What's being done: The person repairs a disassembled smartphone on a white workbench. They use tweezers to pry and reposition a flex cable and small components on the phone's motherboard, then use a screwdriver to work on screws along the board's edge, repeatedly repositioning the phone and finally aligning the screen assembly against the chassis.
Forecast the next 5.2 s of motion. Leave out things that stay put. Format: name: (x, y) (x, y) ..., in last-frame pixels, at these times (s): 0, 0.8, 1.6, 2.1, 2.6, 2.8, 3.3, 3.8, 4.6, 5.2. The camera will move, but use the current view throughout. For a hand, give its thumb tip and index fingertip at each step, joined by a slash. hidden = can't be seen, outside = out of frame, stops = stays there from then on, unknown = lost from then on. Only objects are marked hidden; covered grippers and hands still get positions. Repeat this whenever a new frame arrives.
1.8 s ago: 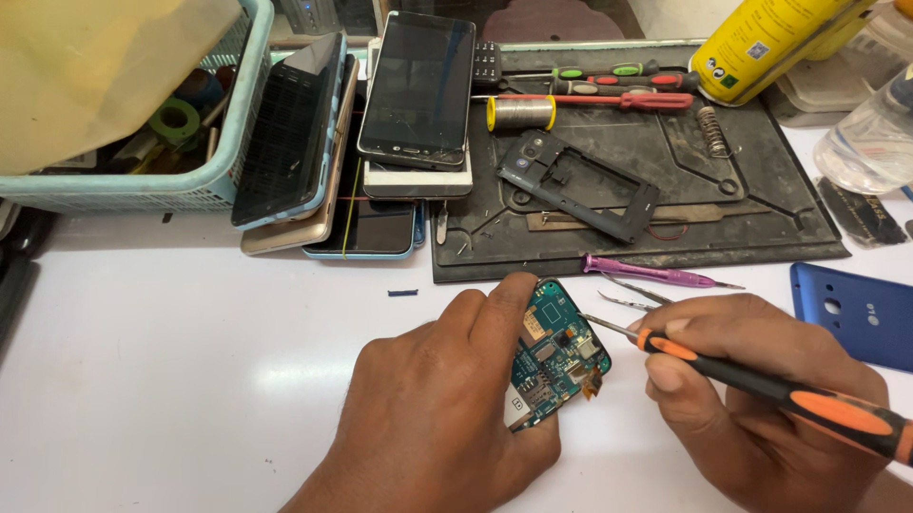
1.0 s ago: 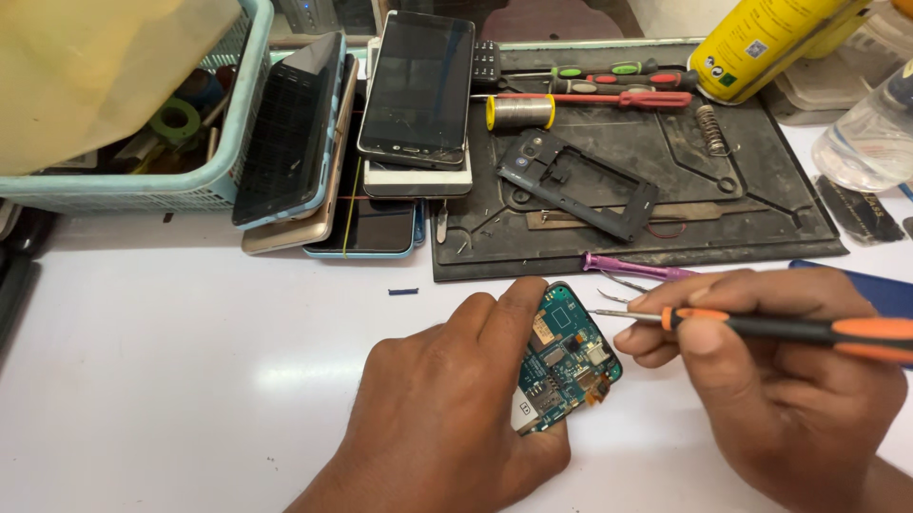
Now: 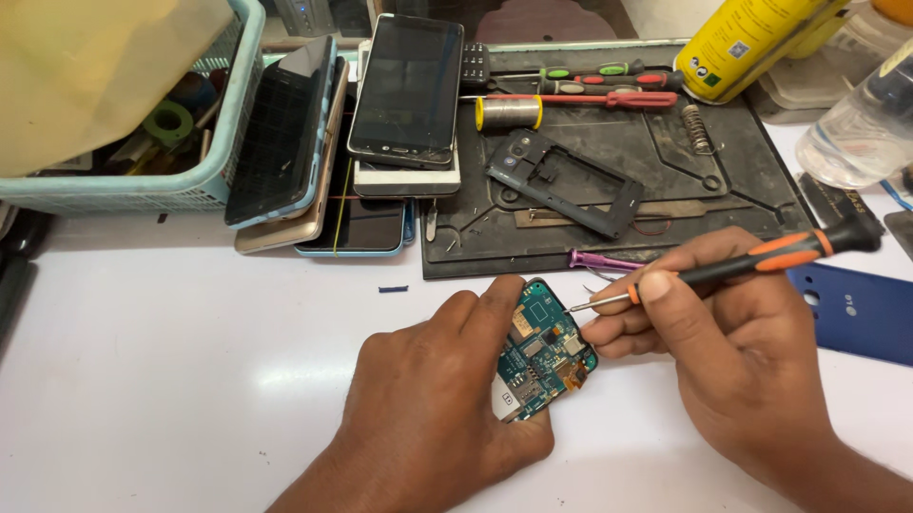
orange and black screwdriver: (725, 269) (680, 257) (675, 247) (696, 250) (657, 295) (657, 295) (786, 240) (753, 272) (739, 272) (661, 267)
left hand: (529, 430)/(503, 285) (548, 416)/(507, 271) (581, 420)/(512, 277) (573, 423)/(539, 285) (563, 416)/(548, 295) (567, 425)/(549, 296) (556, 410)/(527, 289) (550, 409)/(521, 288) (547, 406)/(519, 278) (548, 413)/(529, 283)
right hand: (661, 282)/(653, 276) (665, 253)/(639, 272) (672, 241)/(630, 268) (681, 277)/(655, 273) (630, 329)/(603, 336) (623, 329)/(603, 335) (795, 220)/(701, 255) (718, 274)/(667, 278) (696, 279)/(650, 282) (667, 250)/(625, 275)

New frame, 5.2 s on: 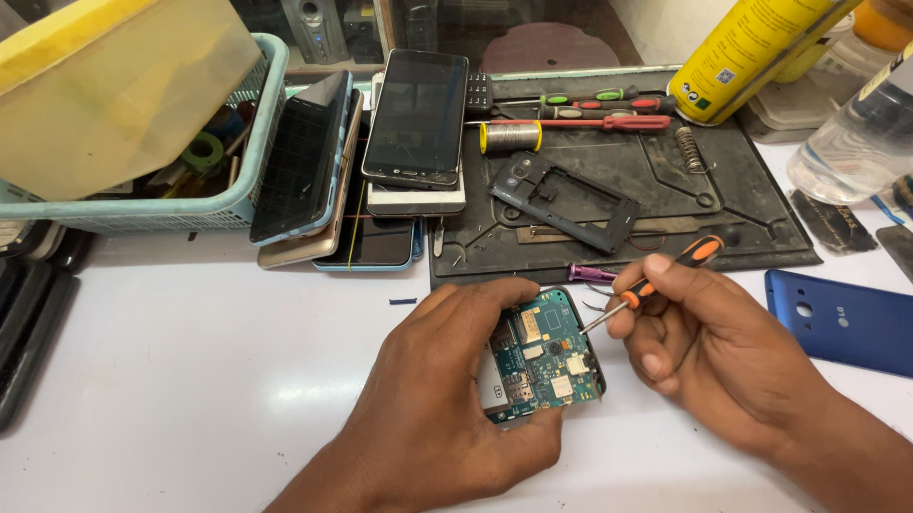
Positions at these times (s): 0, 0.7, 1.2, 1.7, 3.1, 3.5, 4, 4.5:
opened smartphone with green circuit board: (509, 359) (486, 355) (473, 349) (472, 347) (491, 354) stops
orange and black screwdriver: (659, 279) (707, 313) (708, 317) (697, 364) (726, 361) (726, 374) (726, 382) (724, 390)
left hand: (548, 417)/(530, 294) (507, 282)/(475, 258) (496, 280)/(460, 262) (502, 281)/(456, 256) (520, 364)/(506, 248) (507, 413)/(519, 245) (508, 438)/(528, 255) (504, 441)/(524, 261)
right hand: (664, 263)/(625, 288) (721, 289)/(649, 317) (694, 321)/(625, 322) (637, 373)/(627, 341) (677, 359)/(665, 336) (662, 371)/(649, 347) (652, 377)/(644, 356) (646, 387)/(633, 362)

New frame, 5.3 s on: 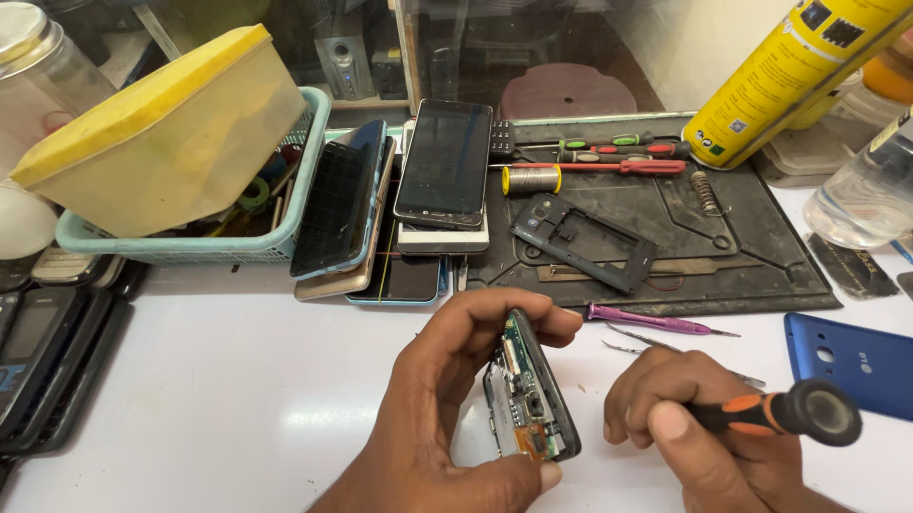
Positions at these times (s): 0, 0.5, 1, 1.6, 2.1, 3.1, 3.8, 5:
opened smartphone with green circuit board: (525, 393) (513, 395) (517, 387) (559, 407) (589, 416) (617, 424) (599, 432) (586, 426)
orange and black screwdriver: (728, 416) (722, 412) (694, 396) (699, 326) (688, 311) (685, 309) (679, 318) (673, 323)
left hand: (539, 472)/(547, 310) (555, 440)/(550, 302) (556, 434)/(530, 279) (545, 406)/(527, 271) (541, 406)/(563, 311) (546, 409)/(581, 327) (534, 400)/(562, 330) (522, 376)/(541, 321)
right hand: (668, 412)/(640, 426) (666, 412)/(637, 419) (648, 417)/(639, 388) (663, 348)/(637, 344) (664, 321)/(657, 352) (663, 320)/(639, 351) (655, 334)/(638, 375) (653, 334)/(616, 351)

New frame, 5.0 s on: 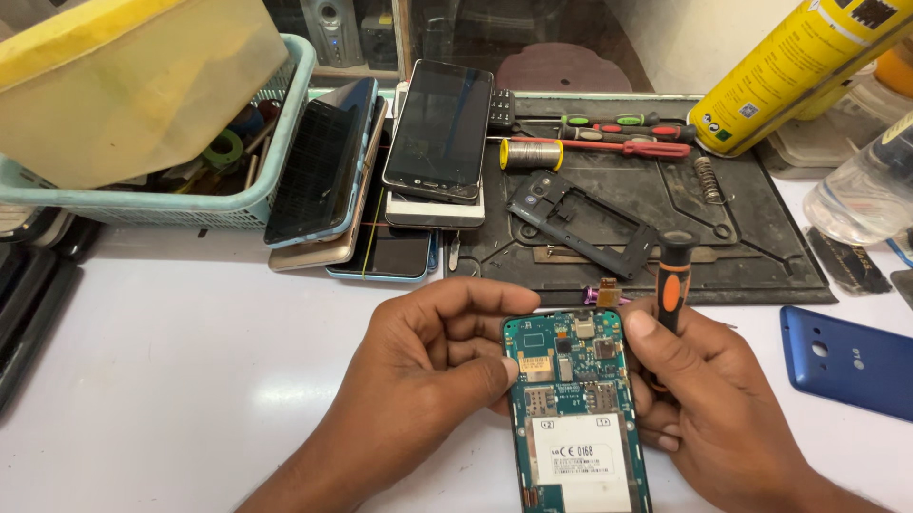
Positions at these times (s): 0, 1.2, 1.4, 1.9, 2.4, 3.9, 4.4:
opened smartphone with green circuit board: (575, 416) (572, 380) (583, 356) (585, 354) (587, 353) (591, 351) (567, 354)
orange and black screwdriver: (666, 313) (651, 306) (667, 293) (670, 291) (673, 290) (671, 289) (645, 294)
left hand: (513, 363)/(534, 306) (502, 329)/(507, 262) (538, 384)/(525, 277) (532, 412)/(526, 282) (539, 413)/(529, 278) (540, 416)/(533, 261) (504, 299)/(507, 298)
right hand: (645, 324)/(606, 340) (637, 331)/(604, 338) (649, 315)/(613, 319) (654, 313)/(614, 312) (656, 313)/(615, 313) (656, 309)/(623, 314) (643, 308)/(603, 320)

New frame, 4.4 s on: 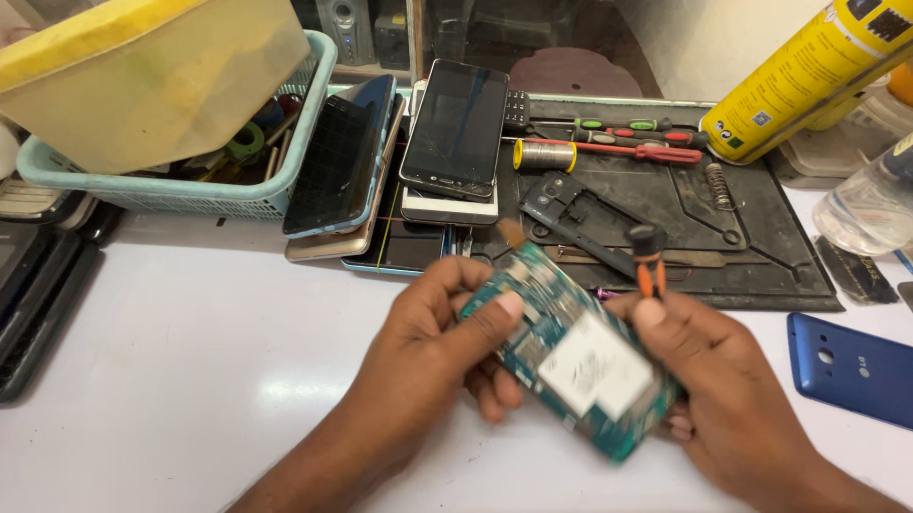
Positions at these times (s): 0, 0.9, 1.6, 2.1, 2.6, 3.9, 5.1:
opened smartphone with green circuit board: (573, 353) (569, 468) (517, 364) (518, 372) (525, 384) (515, 373) (522, 377)
orange and black screwdriver: (652, 296) (651, 344) (745, 369) (741, 377) (753, 387) (764, 392) (738, 463)
left hand: (514, 296)/(516, 296) (554, 344)/(623, 464) (550, 381)/(565, 322) (554, 390)/(570, 324) (566, 409)/(576, 368) (532, 385)/(567, 319) (553, 395)/(575, 361)
right hand: (650, 310)/(609, 321) (614, 372)/(596, 375) (674, 357)/(657, 330) (664, 369)/(658, 344) (660, 382)/(656, 365) (686, 387)/(674, 375) (636, 434)/(644, 415)

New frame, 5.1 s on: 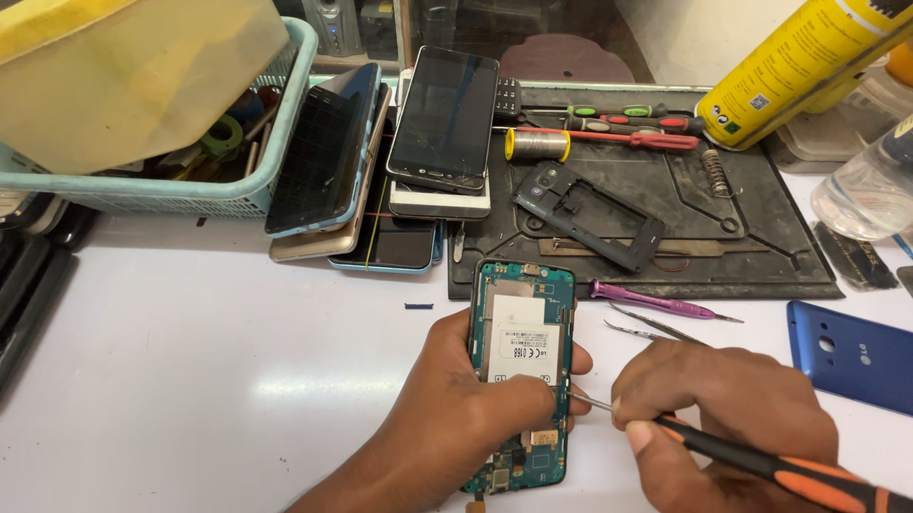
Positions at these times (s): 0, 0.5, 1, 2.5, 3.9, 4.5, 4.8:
opened smartphone with green circuit board: (519, 375) (509, 371) (499, 369) (487, 362) (479, 350) (474, 343) (473, 330)
orange and black screwdriver: (742, 457) (725, 368) (691, 343) (729, 393) (723, 417) (715, 390) (753, 370)
left hand: (551, 393)/(573, 356) (526, 382)/(551, 313) (514, 365)/(542, 293) (495, 335)/(522, 302) (453, 295)/(529, 269) (449, 267)/(524, 268) (441, 240)/(501, 270)
right hand: (637, 430)/(644, 411) (659, 378)/(643, 375) (658, 350)/(627, 346) (635, 419)/(606, 407) (623, 439)/(600, 439) (642, 412)/(616, 412) (695, 338)/(654, 388)

